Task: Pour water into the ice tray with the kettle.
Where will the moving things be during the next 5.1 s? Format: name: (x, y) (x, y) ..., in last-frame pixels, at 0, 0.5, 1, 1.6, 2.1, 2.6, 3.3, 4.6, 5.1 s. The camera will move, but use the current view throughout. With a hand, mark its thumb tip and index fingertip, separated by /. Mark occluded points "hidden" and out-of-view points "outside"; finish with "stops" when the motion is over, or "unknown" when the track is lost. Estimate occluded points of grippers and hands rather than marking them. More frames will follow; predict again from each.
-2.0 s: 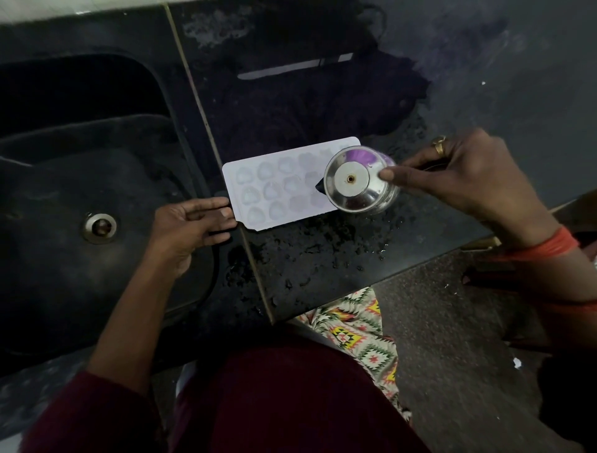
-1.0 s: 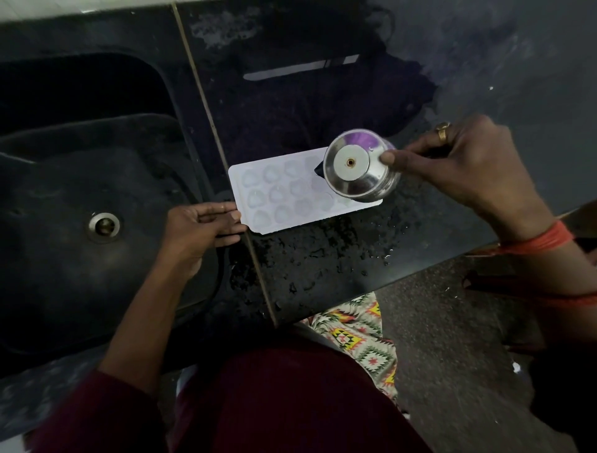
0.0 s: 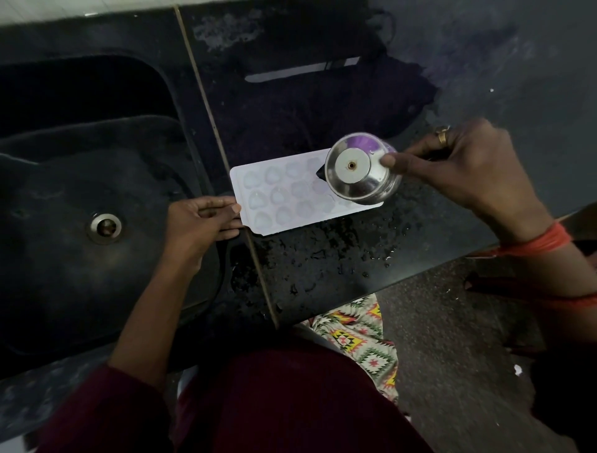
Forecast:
small steel kettle: (362, 168) (355, 151) (348, 144) (348, 145) (350, 144) (341, 137) (324, 139) stops
left hand: (239, 206)/(236, 203) (222, 175)/(234, 185) (202, 164)/(233, 184) (195, 164)/(233, 185) (204, 165)/(232, 185) (213, 171)/(234, 185) stops
right hand: (388, 158)/(394, 160) (383, 137)/(389, 143) (373, 128)/(381, 133) (371, 128)/(380, 132) (372, 130)/(381, 131) (370, 121)/(377, 128) (346, 124)/(357, 125) stops

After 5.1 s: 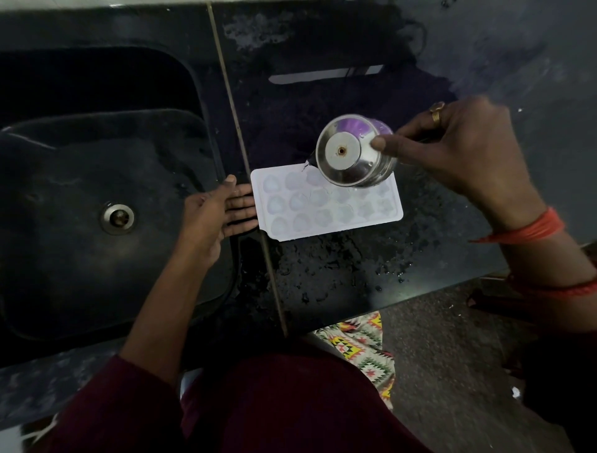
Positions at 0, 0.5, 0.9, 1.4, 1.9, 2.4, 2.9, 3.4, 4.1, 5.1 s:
small steel kettle: (354, 150) (354, 151) (358, 160) (362, 173) (367, 174) (367, 170) (366, 171) (370, 164) (366, 194) (370, 195)
left hand: (234, 177)/(253, 192) (235, 177)/(252, 192) (235, 177)/(254, 192) (236, 178)/(253, 193) (237, 179)/(254, 194) (236, 180)/(254, 194) (235, 180)/(253, 195) (236, 182)/(254, 197) (237, 186)/(254, 201) (237, 188)/(254, 204)
right hand: (378, 139)/(389, 140) (385, 142)/(392, 145) (391, 151)/(396, 156) (391, 164)/(397, 161) (395, 166)/(403, 163) (396, 160)/(403, 158) (394, 162)/(401, 157) (412, 155)/(413, 154) (400, 190)/(403, 180) (403, 190)/(407, 179)

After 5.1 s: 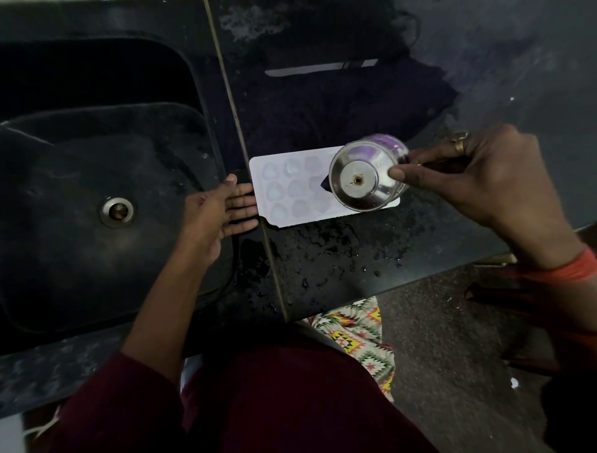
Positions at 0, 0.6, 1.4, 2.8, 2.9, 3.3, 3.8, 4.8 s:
small steel kettle: (368, 173) (366, 174) (352, 170) (334, 183) (334, 182) (334, 180) (332, 157) (338, 154)
right hand: (399, 165)/(403, 157) (394, 170)/(401, 160) (381, 165)/(387, 159) (355, 180)/(364, 175) (354, 181)/(364, 175) (358, 173)/(367, 168) (357, 149)/(367, 143) (361, 144)/(372, 138)

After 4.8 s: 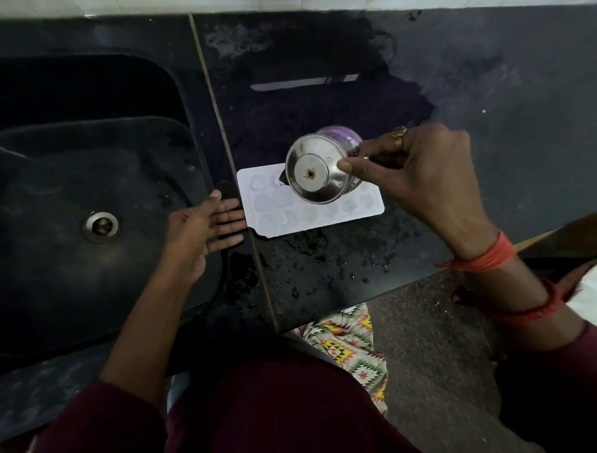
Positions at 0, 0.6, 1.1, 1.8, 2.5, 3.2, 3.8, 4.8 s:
small steel kettle: (323, 165) (318, 151) (312, 142) (312, 139) (309, 140) (309, 91) (306, 83) (293, 50)
left hand: (220, 191)/(238, 206) (220, 190)/(238, 205) (220, 189)/(237, 203) (217, 187)/(235, 201) (217, 184)/(234, 199) (218, 177)/(237, 192) (220, 177)/(240, 192) (226, 177)/(242, 191)
right hand: (344, 156)/(355, 150) (339, 141)/(352, 134) (333, 131)/(347, 123) (330, 127)/(344, 119) (329, 130)/(341, 124) (336, 104)/(334, 114) (322, 102)/(325, 112) (309, 63)/(310, 72)

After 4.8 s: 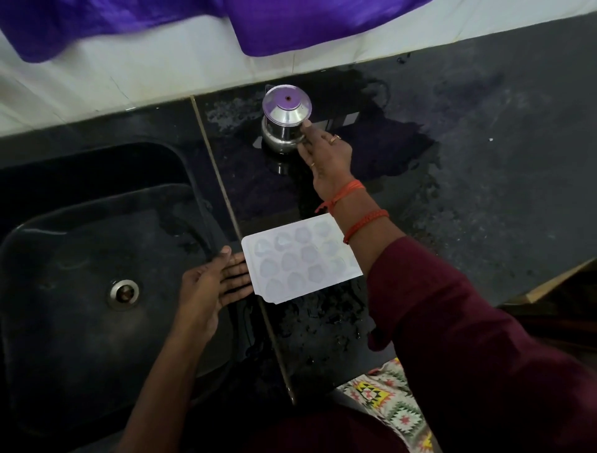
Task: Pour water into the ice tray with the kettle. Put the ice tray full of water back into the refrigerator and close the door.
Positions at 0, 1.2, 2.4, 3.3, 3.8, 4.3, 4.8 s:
white plastic ice tray: (311, 255) (311, 255) (315, 250) (306, 250) (255, 265) (176, 323) (80, 442)
left hand: (230, 248)/(248, 257) (246, 271)/(252, 270) (240, 243)/(246, 254) (218, 242)/(224, 259) (150, 272)/(161, 287) (43, 372)/(70, 376) outside
right hand: (301, 129)/(302, 138) (351, 181)/(347, 176) (380, 214)/(378, 217) (373, 207)/(368, 212) (322, 208)/(317, 213) (235, 243)/(233, 249) (121, 333)/(126, 334)

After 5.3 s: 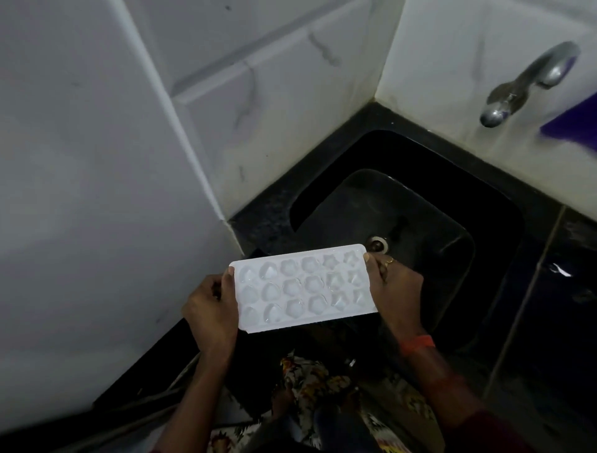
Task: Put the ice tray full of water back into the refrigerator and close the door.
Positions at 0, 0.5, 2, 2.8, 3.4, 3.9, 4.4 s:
white plastic ice tray: (303, 288) (234, 308) outside hidden hidden hidden hidden
left hand: (225, 268)/(232, 280) (140, 320)/(154, 330) outside unknown
right hand: (371, 255)/(367, 269) (292, 251)/(288, 257) outside unknown

